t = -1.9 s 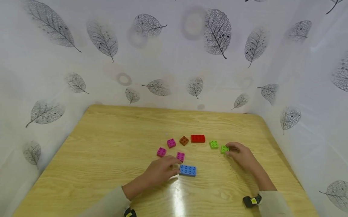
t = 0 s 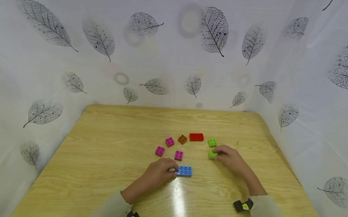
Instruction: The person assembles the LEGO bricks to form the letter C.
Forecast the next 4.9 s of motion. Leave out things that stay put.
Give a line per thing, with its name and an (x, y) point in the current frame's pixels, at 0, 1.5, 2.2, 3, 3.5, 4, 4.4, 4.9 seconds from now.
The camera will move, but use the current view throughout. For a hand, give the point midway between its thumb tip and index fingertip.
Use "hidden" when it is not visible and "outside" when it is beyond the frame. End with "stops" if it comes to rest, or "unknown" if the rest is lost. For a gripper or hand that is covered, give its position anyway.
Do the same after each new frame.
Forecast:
lime green square brick: (213, 154) (192, 168) stops
left hand: (177, 174) (176, 173) (176, 174) (176, 173) (167, 160) (159, 150) (160, 151) (161, 153)
right hand: (213, 155) (191, 172) (190, 173) (190, 170) stops

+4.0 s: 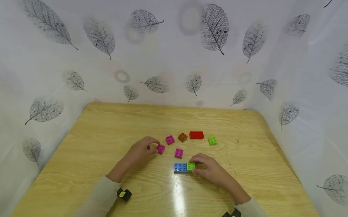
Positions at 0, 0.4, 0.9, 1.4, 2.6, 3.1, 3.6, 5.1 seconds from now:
pink square brick: (161, 149) (161, 149) (161, 150) (163, 153) (173, 165) (174, 165) stops
left hand: (159, 148) (161, 149) (161, 151) (164, 154) (176, 166) (177, 166) (177, 166) (175, 152)

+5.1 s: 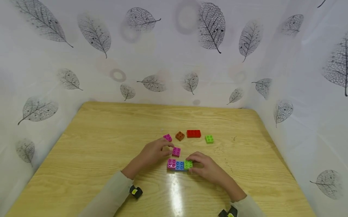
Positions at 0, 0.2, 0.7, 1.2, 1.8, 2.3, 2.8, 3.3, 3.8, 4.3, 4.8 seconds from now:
pink square brick: (176, 152) (176, 152) (177, 152) (176, 152) (171, 151) (171, 158) (172, 162) stops
left hand: (173, 150) (174, 149) (176, 151) (176, 152) (172, 151) (170, 159) (172, 163) (173, 163) (174, 164) (173, 163) (170, 151)

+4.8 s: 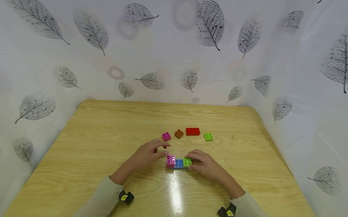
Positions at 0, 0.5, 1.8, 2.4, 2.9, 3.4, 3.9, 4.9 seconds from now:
pink square brick: (166, 136) (166, 136) (165, 141) (170, 154) (171, 157) stops
left hand: (169, 149) (163, 135) (166, 141) (170, 154) (172, 159) (172, 159) (173, 158) (173, 139)

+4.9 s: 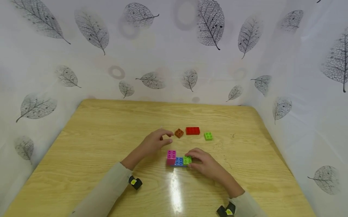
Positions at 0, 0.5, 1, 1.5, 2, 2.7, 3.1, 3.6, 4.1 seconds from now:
brown square brick: (179, 133) (179, 133) (179, 133) (178, 134) (172, 134) (173, 145) (172, 151) stops
left hand: (173, 138) (179, 133) (181, 133) (178, 134) (173, 134) (173, 146) (173, 152) stops

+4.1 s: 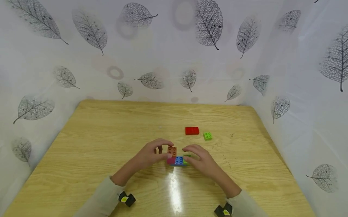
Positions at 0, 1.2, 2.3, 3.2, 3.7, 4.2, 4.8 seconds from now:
right hand: (183, 155) (174, 154) (174, 153) (195, 131) (195, 128) (193, 130) (193, 130)

